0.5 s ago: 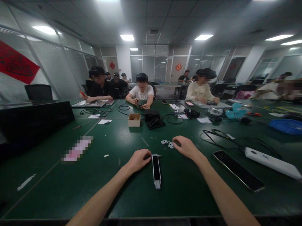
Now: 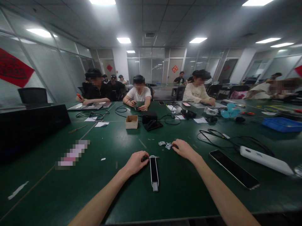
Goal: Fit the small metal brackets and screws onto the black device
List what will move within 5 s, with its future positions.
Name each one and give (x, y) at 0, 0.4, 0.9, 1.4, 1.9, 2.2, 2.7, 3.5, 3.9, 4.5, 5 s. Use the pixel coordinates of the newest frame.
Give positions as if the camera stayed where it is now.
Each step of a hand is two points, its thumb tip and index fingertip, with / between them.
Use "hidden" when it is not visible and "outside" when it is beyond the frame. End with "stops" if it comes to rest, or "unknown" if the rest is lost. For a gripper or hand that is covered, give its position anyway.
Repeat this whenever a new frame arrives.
small metal bracket: (168, 146) (167, 146) (167, 145) (167, 145) (167, 145) (167, 145) (167, 145) (167, 145) (167, 145) (167, 145) (178, 149)
right hand: (173, 147)/(172, 147) (171, 147)/(171, 148) (171, 147)/(172, 148) (172, 149)/(173, 150) (171, 152)/(174, 154) (172, 151)/(173, 153) (161, 159)/(159, 157) (158, 160)/(157, 157) (159, 160)/(157, 154) (170, 146)/(168, 147) (181, 152)/(181, 152)

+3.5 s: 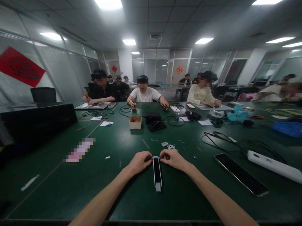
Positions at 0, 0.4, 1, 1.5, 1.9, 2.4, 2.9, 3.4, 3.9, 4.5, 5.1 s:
small metal bracket: (171, 147) (171, 147) (170, 147) (182, 150) (183, 151) stops
left hand: (152, 160)/(152, 160) (152, 160)/(153, 159) (152, 160)/(154, 159) (152, 160)/(155, 159) (152, 159)/(155, 158) (153, 158)/(154, 158) (154, 158)/(154, 157) (152, 155)/(153, 150) (153, 156)/(155, 155) (154, 158)/(157, 156) (148, 158)/(149, 157)
right hand: (162, 160)/(160, 158) (162, 160)/(161, 155) (173, 148)/(171, 148) (185, 153)/(184, 154) (175, 150)/(176, 148) (166, 150)/(166, 151) (167, 149)/(165, 149) (161, 155)/(159, 156) (159, 158)/(158, 159) (158, 157)/(158, 158) (165, 154)/(162, 154)

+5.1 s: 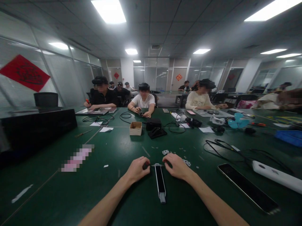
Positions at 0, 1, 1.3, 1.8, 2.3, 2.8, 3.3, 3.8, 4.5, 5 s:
left hand: (149, 168)/(150, 166) (150, 168)/(151, 167) (151, 167)/(152, 167) (153, 167)/(154, 166) (153, 167)/(154, 166) (153, 167)/(154, 167) (153, 166)/(154, 166) (153, 167)/(154, 166) (153, 169)/(154, 161) (155, 166)/(156, 165)
right hand: (166, 164)/(163, 163) (164, 166)/(163, 167) (164, 166)/(162, 167) (164, 166)/(163, 167) (164, 165)/(162, 167) (165, 165)/(164, 166) (186, 149)/(185, 150) (175, 152)/(176, 153) (156, 165)/(156, 166) (157, 164)/(156, 166)

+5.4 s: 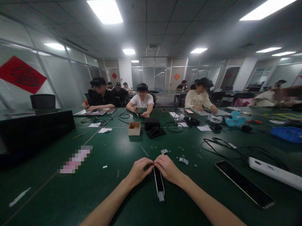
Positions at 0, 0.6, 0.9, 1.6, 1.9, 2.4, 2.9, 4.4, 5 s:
right hand: (156, 163)/(154, 166) (155, 164)/(154, 165) (156, 164)/(155, 165) (162, 165)/(160, 166) (162, 166)/(161, 167) (162, 165)/(161, 167) (162, 166)/(161, 167) (184, 149)/(182, 149) (180, 149)/(179, 148)

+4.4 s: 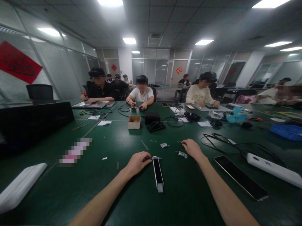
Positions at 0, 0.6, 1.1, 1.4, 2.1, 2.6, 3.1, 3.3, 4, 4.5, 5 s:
right hand: (183, 144)/(182, 144) (180, 143)/(178, 143) (181, 145)/(182, 146) (181, 145)/(182, 147) (182, 146)/(183, 149) (180, 148)/(182, 152) (175, 146)/(173, 145) (165, 151)/(163, 150) (157, 157)/(155, 156) stops

